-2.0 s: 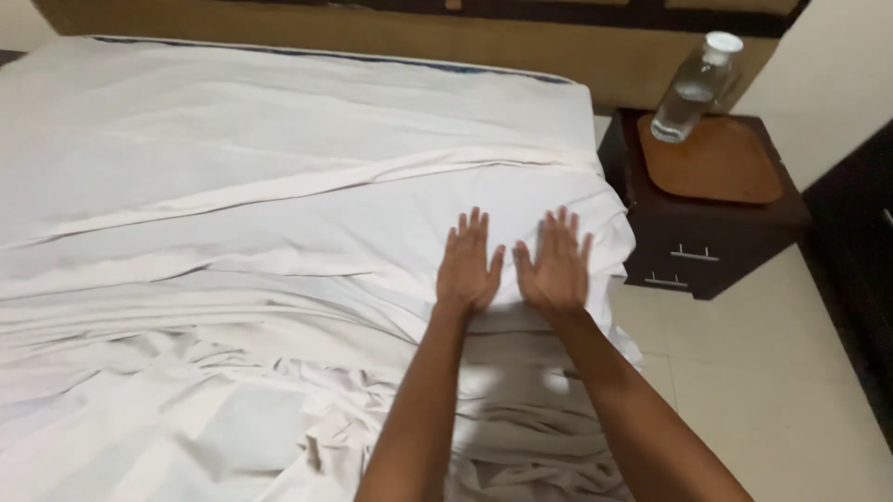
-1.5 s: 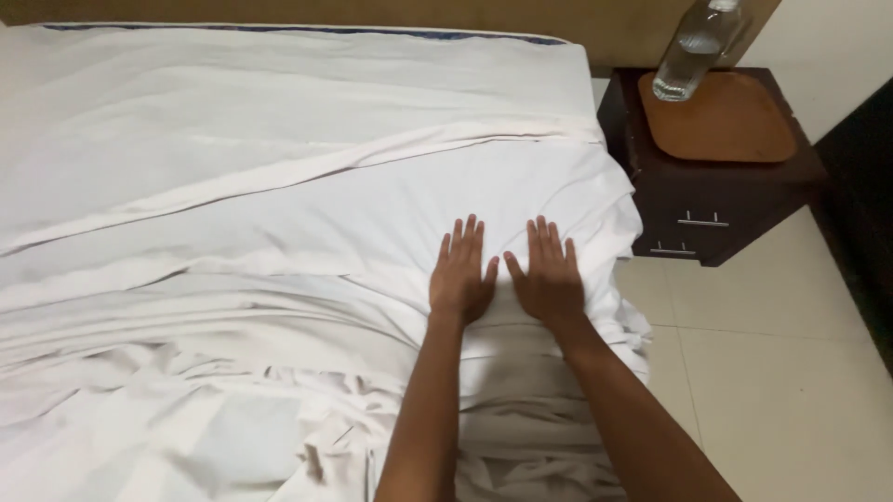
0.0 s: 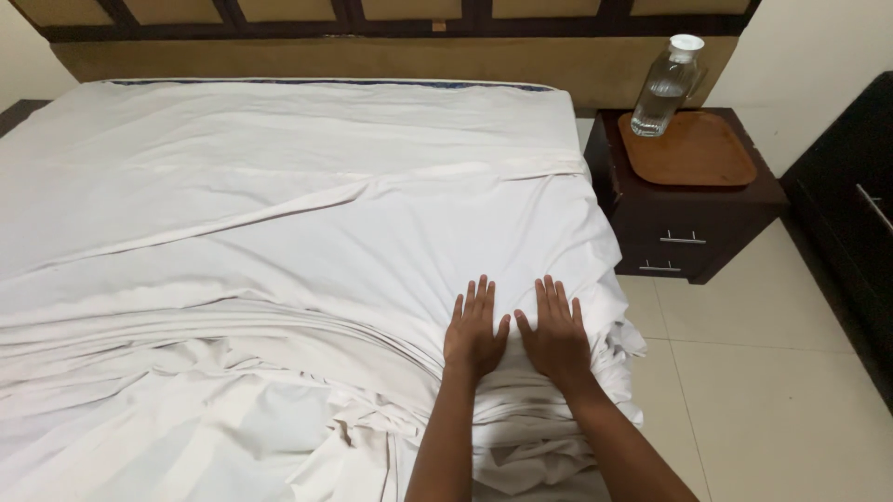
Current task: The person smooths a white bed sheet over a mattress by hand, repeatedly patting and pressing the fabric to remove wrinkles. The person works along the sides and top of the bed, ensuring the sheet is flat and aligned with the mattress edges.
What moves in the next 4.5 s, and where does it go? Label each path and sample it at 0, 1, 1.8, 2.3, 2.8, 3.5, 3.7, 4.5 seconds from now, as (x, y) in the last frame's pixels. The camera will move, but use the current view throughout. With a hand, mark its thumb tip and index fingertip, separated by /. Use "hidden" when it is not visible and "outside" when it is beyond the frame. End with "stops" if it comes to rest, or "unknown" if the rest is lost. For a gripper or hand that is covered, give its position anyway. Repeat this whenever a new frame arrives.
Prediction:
white bed sheet: (314, 293) (306, 292) (303, 285) (303, 282) (306, 283) (321, 287) (319, 285) (311, 320)
left hand: (507, 316)/(489, 280) (509, 330)/(491, 292) (513, 337)/(493, 298) (516, 338)/(496, 299) (516, 341)/(496, 301) (523, 345)/(504, 302) (524, 347)/(505, 303) (516, 340)/(497, 298)
right hand: (519, 312)/(541, 280) (520, 329)/(544, 293) (522, 333)/(548, 297) (525, 335)/(551, 300) (524, 338)/(551, 302) (530, 345)/(559, 307) (530, 345)/(560, 307) (524, 339)/(553, 300)

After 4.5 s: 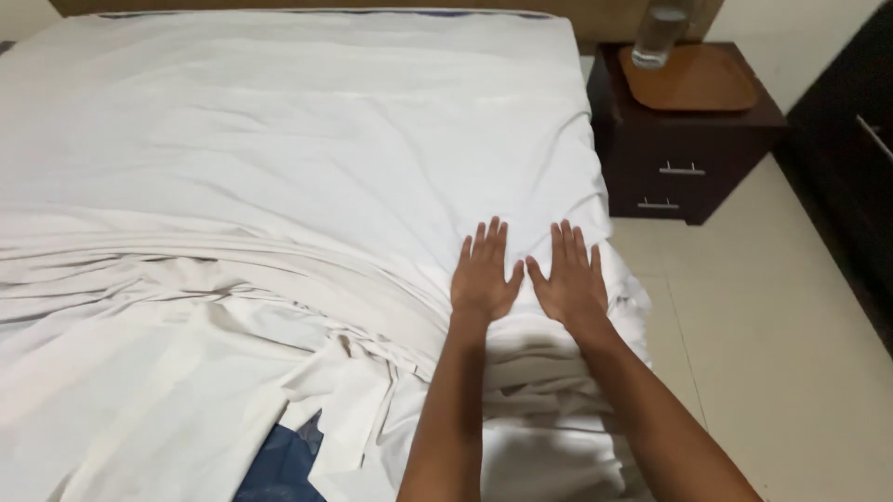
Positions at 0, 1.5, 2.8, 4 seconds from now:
white bed sheet: (314, 244) (252, 283) (226, 292) (216, 293)
left hand: (519, 262)/(499, 221) (490, 384)/(472, 345) (493, 428)/(473, 383) (493, 439)/(471, 394)
right hand: (526, 260)/(556, 222) (502, 399)/(529, 354) (507, 437)/(534, 388) (506, 449)/(535, 401)

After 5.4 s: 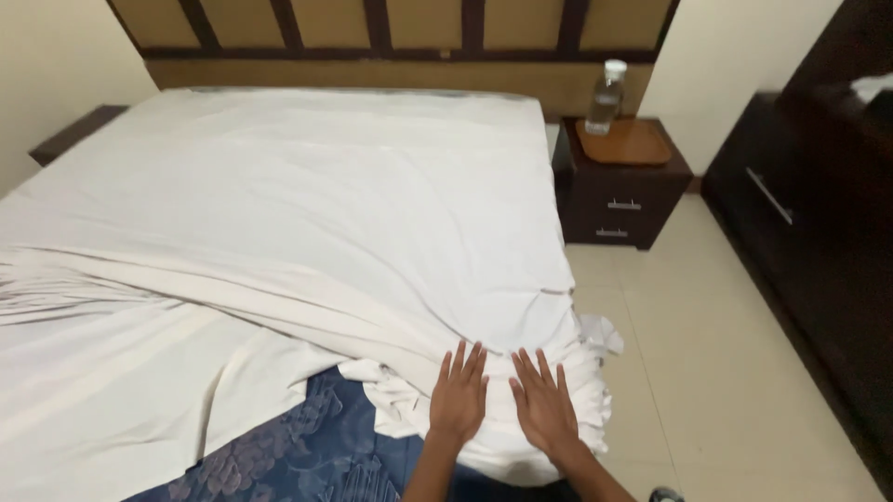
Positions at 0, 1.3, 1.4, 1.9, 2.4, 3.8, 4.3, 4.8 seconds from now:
white bed sheet: (300, 262) (372, 249) (367, 245) (346, 253) (330, 256) (337, 273) (328, 284) (309, 305)
left hand: (489, 378)/(483, 349) (497, 261)/(488, 235) (494, 274)/(483, 249) (492, 294)/(482, 268) (495, 326)/(485, 299) (499, 374)/(489, 341) (498, 375)/(487, 342) (498, 409)/(487, 372)
right hand: (511, 383)/(517, 355) (505, 264)/(516, 240) (500, 277)/(511, 253) (497, 295)/(510, 269) (499, 328)/(513, 301) (506, 373)/(519, 340) (500, 367)/(515, 335) (503, 410)/(519, 372)

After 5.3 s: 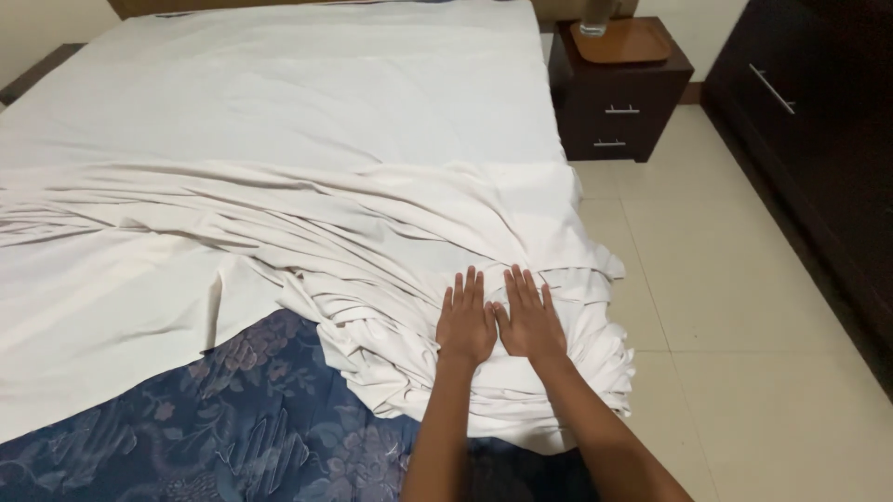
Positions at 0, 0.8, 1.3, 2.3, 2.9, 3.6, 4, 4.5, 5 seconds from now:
white bed sheet: (293, 192) (291, 202) (284, 206) (285, 212) (294, 238) (293, 222) (290, 222) (292, 214) (289, 213)
left hand: (490, 308)/(479, 275) (489, 331)/(477, 298) (488, 337)/(475, 302) (491, 361)/(477, 325) (485, 297)/(474, 261) (487, 297)/(473, 265) (483, 316)/(469, 283) stops
right hand: (496, 306)/(510, 273) (496, 330)/(510, 295) (495, 334)/(510, 298) (496, 362)/(511, 324) (505, 300)/(525, 268) (508, 294)/(526, 263) (505, 312)/(522, 278) (505, 317)/(524, 284) (504, 321)/(524, 288)

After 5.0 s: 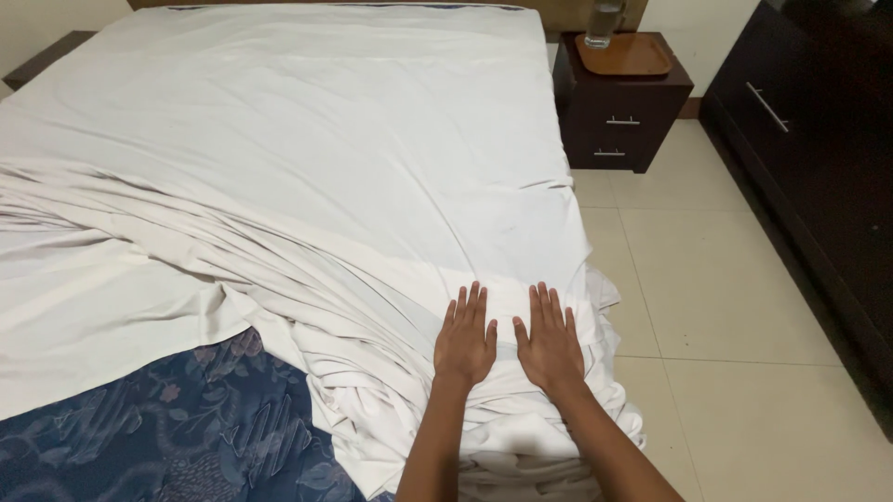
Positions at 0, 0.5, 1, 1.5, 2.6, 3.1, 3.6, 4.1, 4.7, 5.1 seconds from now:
white bed sheet: (300, 209) (299, 210) (299, 205) (295, 204) (236, 179) stops
left hand: (494, 320)/(481, 288) (497, 320)/(484, 287) (496, 321)/(484, 288) (497, 322)/(485, 288) (616, 151)/(591, 125) outside outside outside outside outside
right hand: (515, 320)/(535, 288) (518, 322)/(539, 290) (517, 325)/(541, 292) (519, 326)/(542, 294) (727, 139)/(746, 104) outside outside outside outside outside

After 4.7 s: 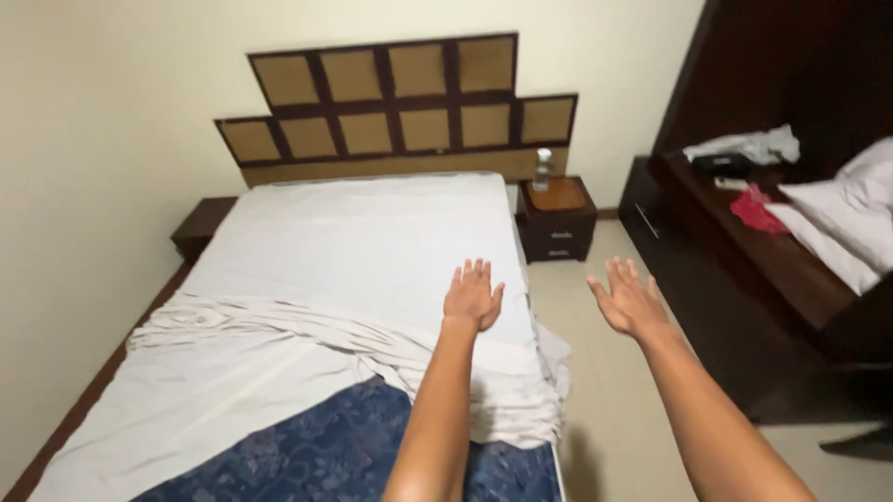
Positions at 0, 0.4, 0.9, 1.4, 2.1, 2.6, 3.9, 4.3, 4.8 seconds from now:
left hand: (503, 288)/(486, 264) (456, 290)/(441, 266) (362, 308)/(353, 279) (242, 334)/(240, 301) (118, 343)/(125, 309) outside/(0, 317) outside outside outside
right hand: (591, 284)/(612, 261) (555, 297)/(581, 270) (462, 296)/(495, 268) (344, 346)/(388, 313) (231, 346)/(281, 313) (111, 342)/(165, 312) outside outside outside/(38, 247)

